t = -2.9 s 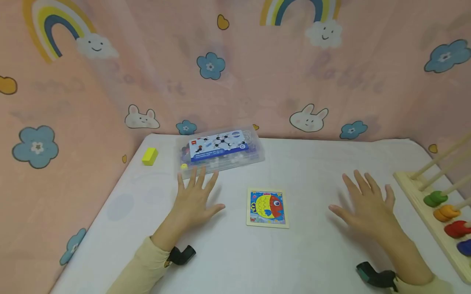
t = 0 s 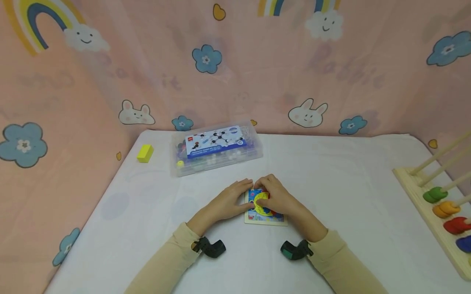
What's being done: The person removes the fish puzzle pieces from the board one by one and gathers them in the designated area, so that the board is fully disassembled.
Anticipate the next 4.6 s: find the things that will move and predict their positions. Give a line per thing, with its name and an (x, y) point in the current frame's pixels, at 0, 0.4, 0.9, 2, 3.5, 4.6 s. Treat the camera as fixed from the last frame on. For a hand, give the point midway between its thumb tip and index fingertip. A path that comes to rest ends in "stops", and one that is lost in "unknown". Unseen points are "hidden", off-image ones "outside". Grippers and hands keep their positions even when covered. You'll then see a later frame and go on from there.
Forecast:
blue corner puzzle piece with pink and yellow patches: (254, 194) (254, 194) (254, 193) (283, 181) (301, 179) hidden
right hand: (262, 195) (262, 194) (262, 191) (291, 178) (311, 177) (288, 180)

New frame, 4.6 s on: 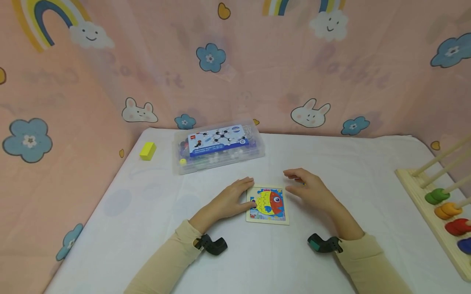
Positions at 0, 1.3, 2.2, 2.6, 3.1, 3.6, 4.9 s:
yellow, red and blue edge puzzle piece: (266, 194) (266, 195) (266, 194) (267, 192) (268, 193) (270, 190) (319, 179)
right hand: (291, 179) (267, 195) (267, 195) (270, 192) (271, 192) (275, 188) (325, 177)

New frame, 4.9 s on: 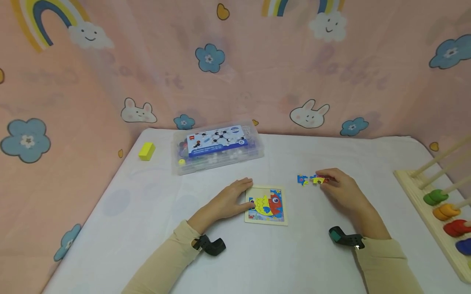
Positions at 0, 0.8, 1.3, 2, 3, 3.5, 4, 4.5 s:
right hand: (324, 178) (329, 179) (328, 179) (325, 176) (285, 189) (276, 195) stops

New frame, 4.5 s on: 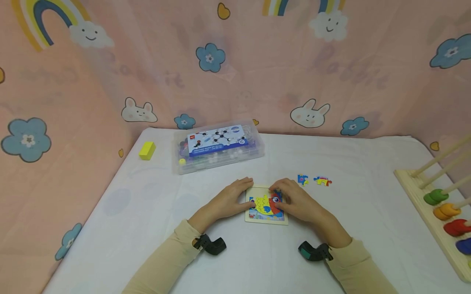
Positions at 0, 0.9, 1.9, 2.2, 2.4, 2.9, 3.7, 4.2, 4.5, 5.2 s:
blue and red corner puzzle piece: (277, 194) (278, 194) (304, 183) (324, 183) (333, 183) (341, 183) stops
right hand: (277, 197) (281, 192) (309, 182) (327, 180) (335, 180) (345, 180) (344, 176) (327, 178) (311, 181) (265, 197)

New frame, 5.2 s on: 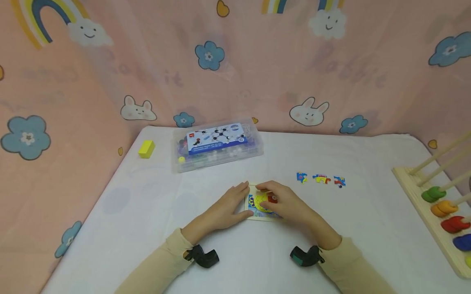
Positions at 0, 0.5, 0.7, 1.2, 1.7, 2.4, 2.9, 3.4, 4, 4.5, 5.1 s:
yellow and blue fish-tail puzzle piece: (254, 201) (254, 200) (254, 200) (255, 200) (255, 200) (275, 192) (301, 191) stops
right hand: (265, 195) (258, 199) (258, 199) (259, 199) (259, 198) (278, 191) (304, 190) (307, 192) (309, 191) (306, 189) (286, 193)

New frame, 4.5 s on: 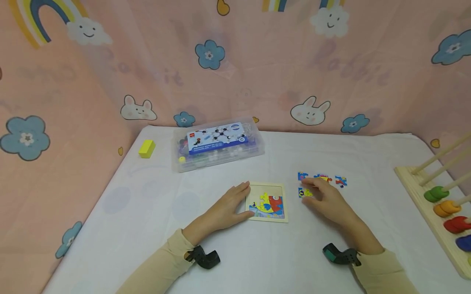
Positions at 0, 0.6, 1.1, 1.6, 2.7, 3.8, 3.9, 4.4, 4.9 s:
yellow fish-body puzzle piece with blue fin: (266, 202) (266, 202) (266, 202) (266, 201) (265, 200) (271, 194) (275, 194) (308, 191) (325, 194)
right hand: (307, 189) (287, 193) (269, 197) (271, 199) (271, 198) (278, 191) (282, 190) (315, 189) (332, 191)

